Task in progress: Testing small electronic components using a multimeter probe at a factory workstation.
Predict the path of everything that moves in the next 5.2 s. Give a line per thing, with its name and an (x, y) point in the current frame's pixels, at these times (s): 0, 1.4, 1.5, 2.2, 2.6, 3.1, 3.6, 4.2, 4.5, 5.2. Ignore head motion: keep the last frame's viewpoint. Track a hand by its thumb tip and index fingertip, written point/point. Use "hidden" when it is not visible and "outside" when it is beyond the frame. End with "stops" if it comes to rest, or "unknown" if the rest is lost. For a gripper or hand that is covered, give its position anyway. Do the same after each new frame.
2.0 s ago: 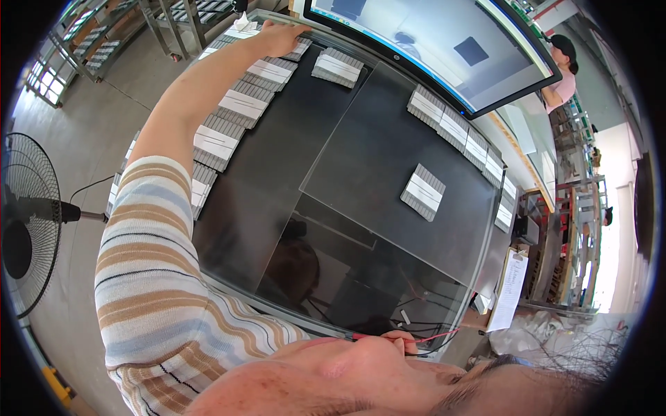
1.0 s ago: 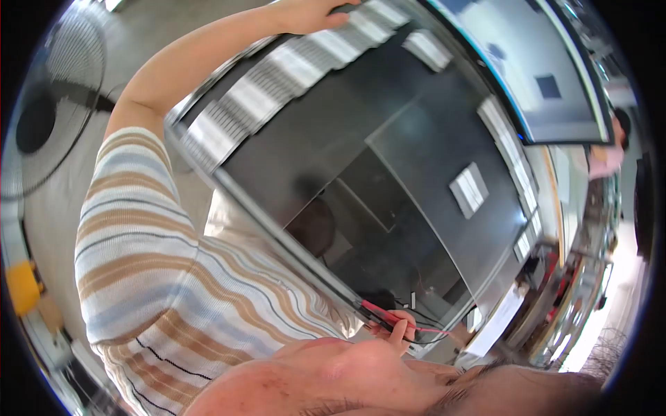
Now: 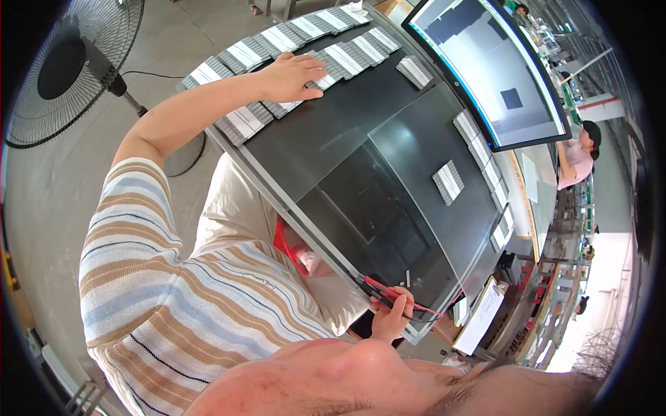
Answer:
red and black multimeter probes: (383, 291) (377, 293) (377, 293) (464, 225) (469, 226) (463, 227) (450, 224) (459, 223) (457, 223) (449, 220)
small gray solar cell panel: (448, 182) (448, 182) (448, 182) (448, 182) (448, 177) (444, 190) (430, 207) (399, 233) stops
small gray solar cell panel: hidden hidden hidden hidden hidden hidden (450, 178) (450, 178) (450, 178) (428, 203)
left hand: (317, 94)/(322, 74) (345, 82)/(344, 63) (345, 81)/(345, 62) (426, 184)/(450, 167) (431, 181)/(457, 163) (426, 194)/(456, 176) (413, 211)/(442, 192) (381, 238)/(416, 217) (426, 189)/(450, 165) (409, 209)/(439, 189)
right hand: (406, 295)/(397, 290) (398, 297)/(391, 290) (398, 297)/(391, 290) (485, 239)/(476, 229) (484, 242)/(480, 232) (482, 238)/(474, 228) (472, 229)/(462, 223) (479, 234)/(470, 225) (479, 233)/(470, 224) (471, 227)/(462, 220)

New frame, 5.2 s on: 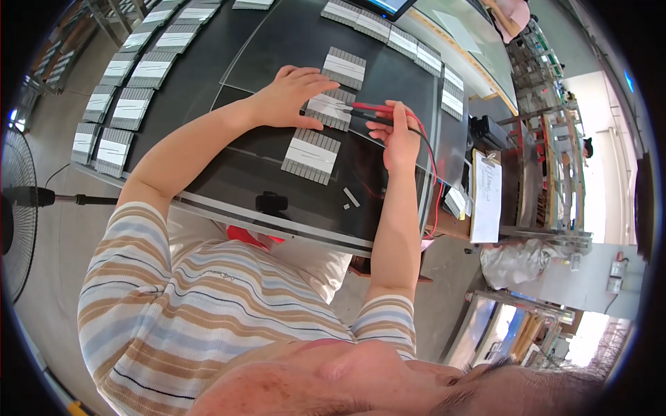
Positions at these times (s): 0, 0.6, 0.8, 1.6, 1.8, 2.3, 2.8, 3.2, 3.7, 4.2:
red and black multimeter probes: (373, 112) (379, 113) (378, 110) (388, 111) (376, 112) (368, 112) (378, 110) (375, 115) stops
small gray solar cell panel: (330, 107) (329, 114) (314, 155) (312, 160) (312, 160) (312, 160) (312, 160) hidden hidden hidden
small gray solar cell panel: (344, 68) (344, 68) (344, 68) (342, 79) (331, 105) (326, 123) (320, 142) (310, 153) stops
left hand: (318, 125)/(336, 87) (317, 131)/(334, 91) (296, 169)/(319, 126) (329, 93)/(348, 57) (317, 121)/(336, 82) unknown
right hand: (403, 106)/(389, 105) (406, 108)/(392, 106) (409, 107)/(393, 105) (418, 109)/(402, 106) (405, 106)/(390, 105) (394, 106)/(383, 105) (407, 106)/(391, 104) stops

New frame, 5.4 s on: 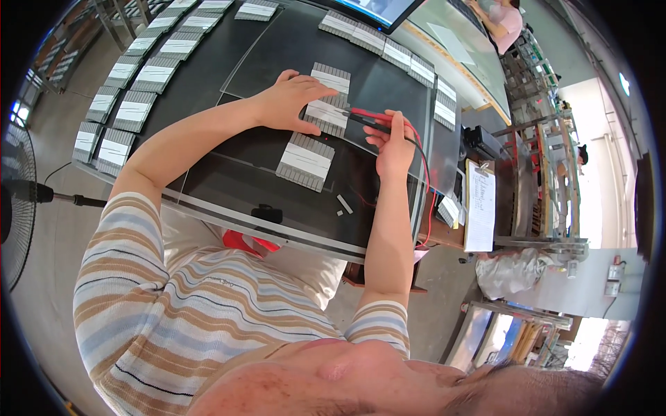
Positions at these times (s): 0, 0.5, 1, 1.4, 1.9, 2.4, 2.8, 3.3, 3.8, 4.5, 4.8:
small gray solar cell panel: (327, 114) (307, 163) (307, 163) (307, 163) (307, 163) (307, 163) (307, 163) hidden hidden hidden hidden
small gray solar cell panel: (331, 80) (331, 80) (330, 91) (323, 110) (321, 77) (325, 115) (322, 128) (306, 163) (306, 163) (306, 163) hidden
small gray solar cell panel: hidden hidden hidden hidden hidden (323, 81) (323, 81) (323, 81) (328, 113) (327, 115) (310, 150)
left hand: (314, 131)/(334, 93) (307, 136)/(324, 99) (319, 103)/(333, 71) (312, 126)/(327, 89) (313, 95)/(325, 59) (312, 130)/(332, 94) (303, 148)/(326, 105) (312, 111)/(316, 84) (311, 128)/(317, 108) (316, 132)/(333, 95) (298, 166)/(319, 122)

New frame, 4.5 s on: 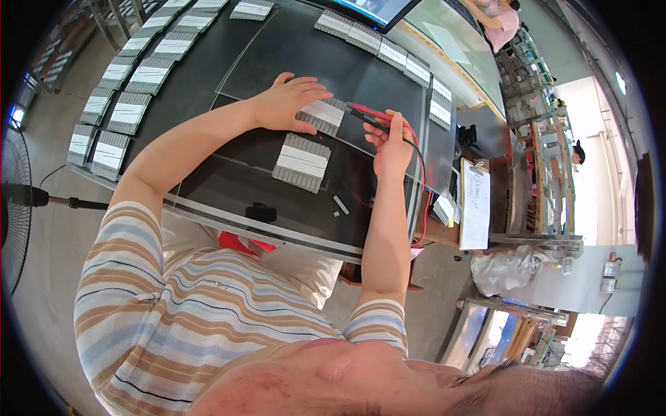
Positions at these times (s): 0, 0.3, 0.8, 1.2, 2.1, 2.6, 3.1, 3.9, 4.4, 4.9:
red and black multimeter probes: (373, 118) (374, 114) (373, 137) (363, 130) (354, 124) (373, 119) (357, 122) (368, 117) stops
small gray solar cell panel: (322, 113) (305, 149) (303, 163) (303, 163) (303, 163) (303, 163) (303, 163) hidden hidden hidden
small gray solar cell panel: (440, 113) (440, 113) (440, 113) (438, 110) (318, 78) (325, 95) (315, 120) (300, 165) stops
small gray solar cell panel: hidden hidden hidden hidden hidden (325, 71) (325, 71) (325, 71) (320, 78) (312, 98)
left hand: (310, 130)/(328, 93) (293, 165)/(314, 121) (363, 103)/(382, 85) (429, 123)/(440, 110) (309, 97)/(328, 68) (312, 112)/(333, 73) unknown
right hand: (399, 115)/(385, 113) (401, 113)/(387, 110) (416, 120)/(394, 126) (399, 112)/(376, 120) (389, 111)/(368, 114) (401, 117)/(385, 112) (386, 112)/(370, 114) (397, 113)/(381, 111) stops

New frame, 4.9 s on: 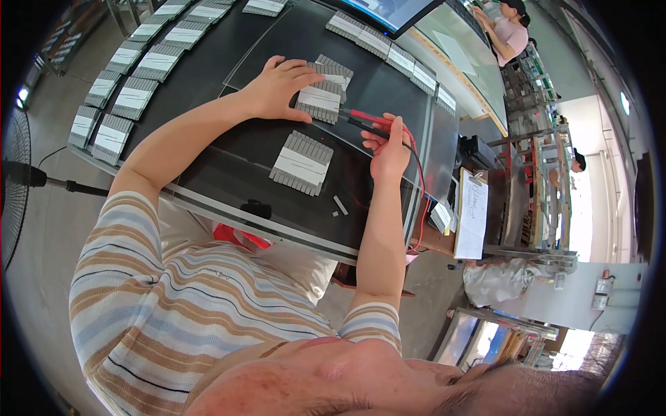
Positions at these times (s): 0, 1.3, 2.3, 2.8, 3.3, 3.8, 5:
red and black multimeter probes: (370, 123) (361, 123) (370, 122) (364, 123) (356, 123) (370, 120) (356, 122)
small gray solar cell panel: (319, 100) (321, 116) (303, 166) (303, 166) (303, 166) hidden hidden
small gray solar cell panel: (329, 76) (329, 76) (323, 88) (316, 116) (316, 116) (306, 169) (304, 170)
small gray solar cell panel: hidden hidden hidden (327, 86) (327, 86) (327, 86) (319, 117)
left hand: (305, 116)/(322, 75) (306, 134)/(325, 92) (312, 103)/(323, 64) (303, 130)/(322, 93) (304, 130)/(323, 93) (292, 187)/(317, 139) (305, 133)/(324, 95)
right hand: (401, 120)/(386, 117) (391, 119)/(376, 117) (401, 119)/(385, 116) (392, 119)/(378, 117) (382, 117)/(369, 115) (399, 119)/(386, 116) (382, 117)/(370, 115)

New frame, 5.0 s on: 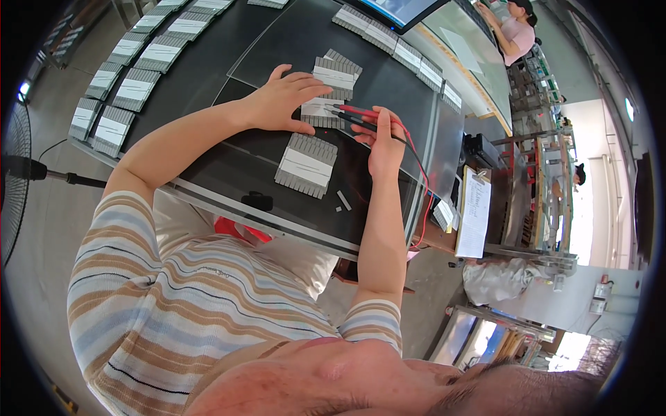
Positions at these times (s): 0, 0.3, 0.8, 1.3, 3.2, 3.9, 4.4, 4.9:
red and black multimeter probes: (360, 116) (366, 116) (372, 116) hidden (372, 117) stops
small gray solar cell panel: (323, 110) (320, 109) (309, 163) (309, 163) (309, 163) (309, 163) hidden hidden
small gray solar cell panel: (334, 78) (334, 78) (334, 78) (332, 79) (326, 104) (319, 133) (307, 164) (307, 164)
small gray solar cell panel: (346, 62) (346, 62) (346, 62) (346, 62) (346, 62) (346, 62) (346, 62) (332, 107)
left hand: (308, 127)/(328, 89) (304, 125)/(326, 89) (295, 168)/(327, 121) (323, 95)/(339, 57) (312, 120)/(334, 80) (306, 152)/(329, 107) (322, 96)/(341, 59) (317, 121)/(339, 84)
right hand: (387, 111)/(374, 109) (394, 114)/(382, 111) (401, 114)/(388, 110) unknown

